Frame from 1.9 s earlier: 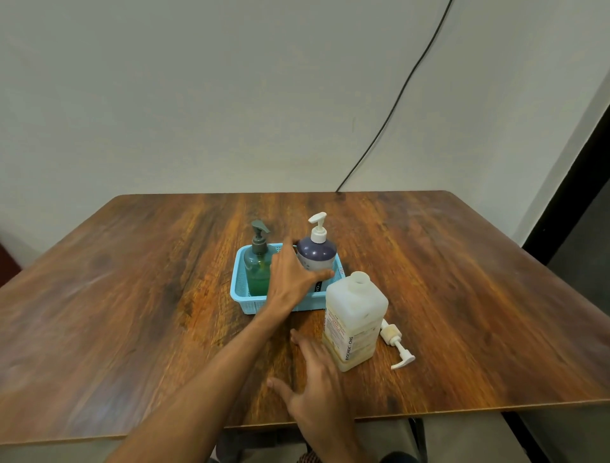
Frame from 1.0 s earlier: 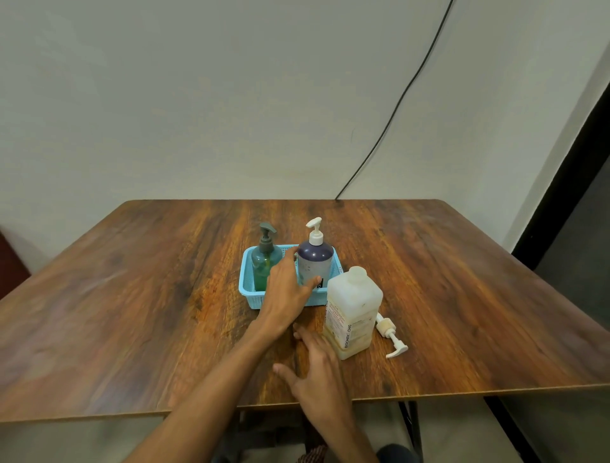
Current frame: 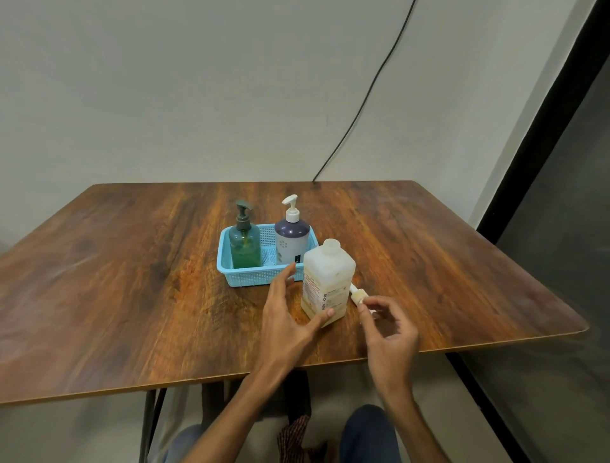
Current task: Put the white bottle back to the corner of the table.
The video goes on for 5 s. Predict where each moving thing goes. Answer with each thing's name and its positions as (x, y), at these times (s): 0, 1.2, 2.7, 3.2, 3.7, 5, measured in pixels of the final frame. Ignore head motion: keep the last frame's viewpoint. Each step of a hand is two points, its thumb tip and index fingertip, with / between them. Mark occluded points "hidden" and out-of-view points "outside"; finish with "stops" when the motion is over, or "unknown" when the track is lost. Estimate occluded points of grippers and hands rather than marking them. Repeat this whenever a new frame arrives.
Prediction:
white pump head with tube: (360, 297) (420, 212) (335, 229) stops
left hand: (336, 308)/(295, 262) (339, 297)/(310, 258) stops
right hand: (362, 307)/(364, 300) (410, 215)/(418, 201) (336, 244)/(332, 231) (324, 248)/(328, 234) (334, 246)/(331, 236) (336, 249)/(333, 212)

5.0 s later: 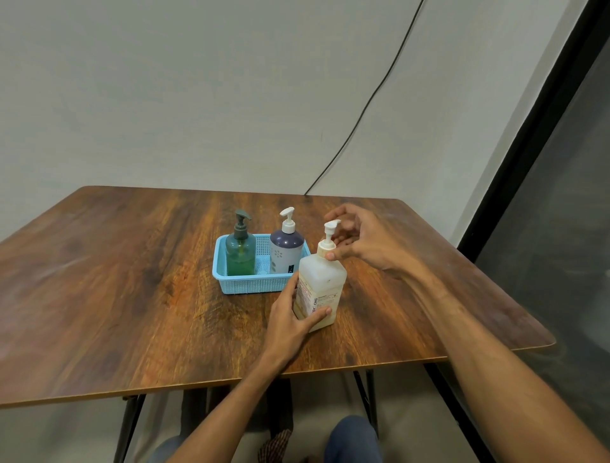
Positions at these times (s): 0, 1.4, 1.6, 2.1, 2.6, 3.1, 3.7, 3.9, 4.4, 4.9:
right hand: (331, 260)/(329, 225) (321, 262)/(341, 217) (321, 261)/(341, 216) (317, 260)/(329, 232) (317, 258)/(325, 239) (314, 258)/(327, 244) (318, 260)/(329, 237) (317, 264)/(329, 246) (314, 261)/(329, 245) (309, 260)/(329, 249)

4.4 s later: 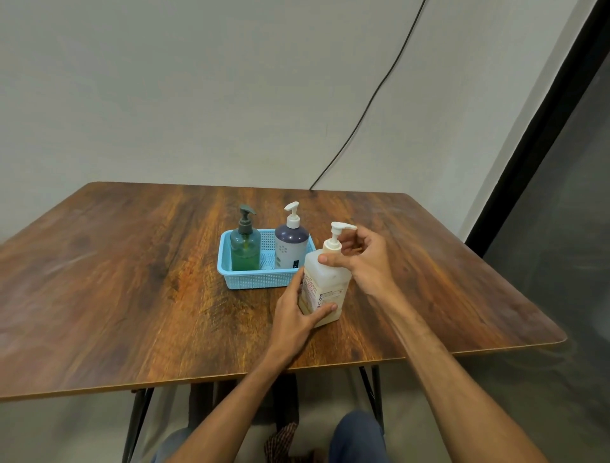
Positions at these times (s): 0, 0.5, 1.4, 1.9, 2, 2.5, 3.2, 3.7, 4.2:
white square bottle: (325, 285) (324, 286) (324, 286) (325, 285) (326, 283) (342, 215) (407, 136) (406, 176) (403, 186)
white pump head with tube: (333, 242) (332, 242) (332, 243) (331, 243) (331, 243) (343, 193) (409, 119) (407, 164) (403, 175)
left hand: (335, 303)/(309, 265) (336, 303)/(308, 264) (335, 304)/(308, 265) (339, 302)/(305, 260) (337, 296)/(308, 257) (351, 227)/(327, 194) (413, 143)/(394, 126) (408, 188)/(397, 174) (401, 198)/(391, 183)
right hand: (319, 256)/(334, 240) (314, 256)/(334, 244) (319, 257)/(329, 241) (337, 297)/(345, 257) (329, 302)/(335, 258) (344, 236)/(344, 199) (407, 145)/(410, 124) (407, 178)/(410, 162) (403, 193)/(405, 174)

